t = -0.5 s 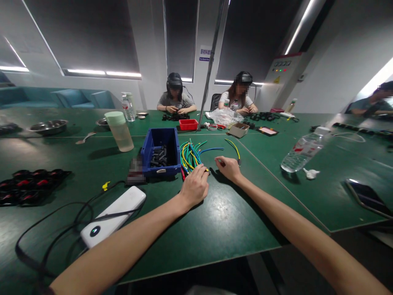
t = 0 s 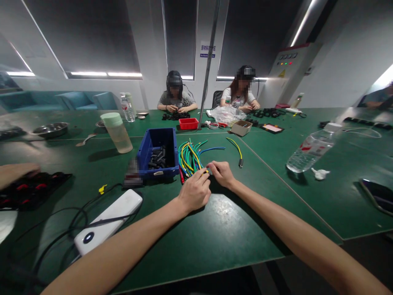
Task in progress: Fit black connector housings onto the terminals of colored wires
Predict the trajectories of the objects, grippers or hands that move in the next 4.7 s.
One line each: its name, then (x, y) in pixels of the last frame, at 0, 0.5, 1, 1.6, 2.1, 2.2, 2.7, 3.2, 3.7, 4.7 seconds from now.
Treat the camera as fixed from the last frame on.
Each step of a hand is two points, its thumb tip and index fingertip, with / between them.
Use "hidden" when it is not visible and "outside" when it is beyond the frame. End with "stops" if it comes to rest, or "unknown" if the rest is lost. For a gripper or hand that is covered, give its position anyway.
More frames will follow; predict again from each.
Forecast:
yellow-green wire with ring terminal: (195, 155) (213, 155) (217, 152) (214, 157) (213, 157) (213, 156) (216, 155) (214, 159) stops
left hand: (209, 189)/(211, 184) (215, 196)/(213, 192) (215, 186)/(211, 185) (170, 158)/(169, 156) (174, 159)/(172, 161) (174, 160)/(173, 161) (175, 162)/(174, 163) (177, 163)/(174, 164) (178, 163)/(172, 166) (168, 167)/(172, 167)
right hand: (209, 165)/(208, 171) (210, 166)/(207, 167) (210, 165)/(209, 165) (208, 166)/(209, 166) (208, 166)/(208, 165) (209, 165)/(208, 165) (212, 162)/(212, 165) (208, 166)/(209, 163) stops

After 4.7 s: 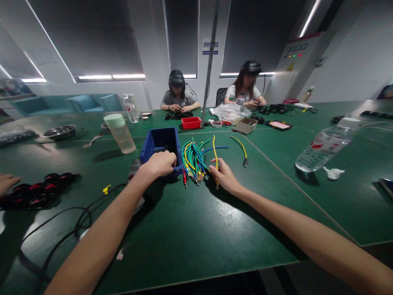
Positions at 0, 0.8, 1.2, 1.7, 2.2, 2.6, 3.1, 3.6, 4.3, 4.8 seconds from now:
yellow-green wire with ring terminal: (216, 159) (216, 159) (216, 159) (216, 160) (216, 161) (220, 159) (222, 158) (224, 156) (222, 157) (226, 153)
left hand: (170, 168)/(173, 168) (180, 165)/(177, 164) (190, 170)/(188, 171) (203, 182)/(200, 184) (208, 183)/(207, 184) (208, 181)/(209, 181) (211, 179)/(210, 179) (210, 175)/(210, 172) stops
right hand: (211, 168)/(211, 163) (211, 168)/(211, 164) (210, 168)/(210, 164) (210, 168)/(210, 164) (211, 168)/(211, 166) (213, 165)/(216, 166) (214, 164)/(218, 164) (214, 164)/(217, 161) (214, 164)/(215, 159) (212, 165)/(218, 156)

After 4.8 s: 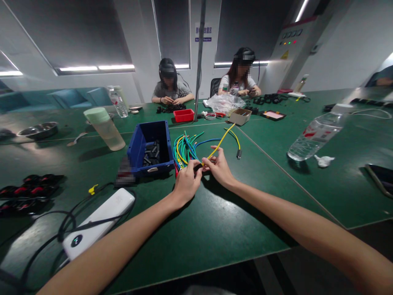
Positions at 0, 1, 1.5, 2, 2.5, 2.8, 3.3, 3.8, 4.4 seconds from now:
right hand: (204, 159)/(211, 149) (205, 158)/(209, 159) (208, 157)/(211, 157) (206, 157)/(210, 158) stops

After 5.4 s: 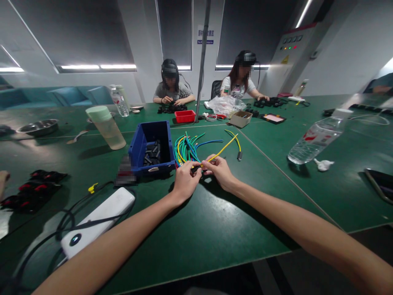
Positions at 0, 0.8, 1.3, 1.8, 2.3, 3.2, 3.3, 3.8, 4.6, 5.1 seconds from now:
yellow-green wire with ring terminal: (221, 151) (226, 151) stops

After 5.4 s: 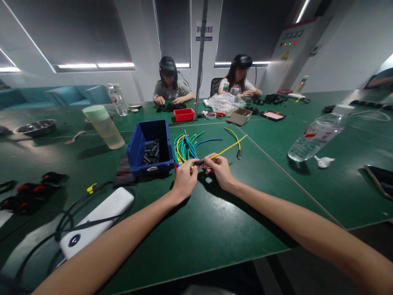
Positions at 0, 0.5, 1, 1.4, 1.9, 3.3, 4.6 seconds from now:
yellow-green wire with ring terminal: (225, 150) (225, 150) (225, 150) (224, 150) (223, 148) (228, 131) (221, 144)
left hand: (196, 167)/(201, 161) (197, 167)/(201, 162) (197, 167)/(201, 162) (197, 167)/(201, 162) (198, 168)/(201, 162) (200, 175)/(203, 170) (199, 174)/(203, 170)
right hand: (205, 159)/(205, 161) (206, 158)/(205, 161) (206, 158)/(206, 160) (205, 158)/(206, 159) (205, 158)/(205, 157) (224, 149)/(225, 143) (225, 156)/(224, 154)

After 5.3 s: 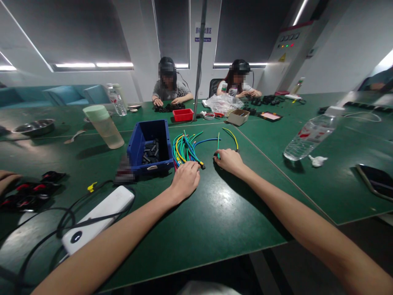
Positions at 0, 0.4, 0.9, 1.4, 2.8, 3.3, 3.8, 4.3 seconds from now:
left hand: (198, 173)/(201, 170) (194, 173)/(201, 170) (192, 172)/(200, 170) (192, 169)/(199, 163) (196, 170)/(209, 166) (206, 180)/(226, 177) (229, 213)/(239, 211) (236, 213)/(235, 212)
right hand: (215, 157)/(217, 155) (221, 157)/(219, 154) (219, 156)/(218, 152) (211, 157)/(212, 154) (201, 171)/(199, 167) unknown

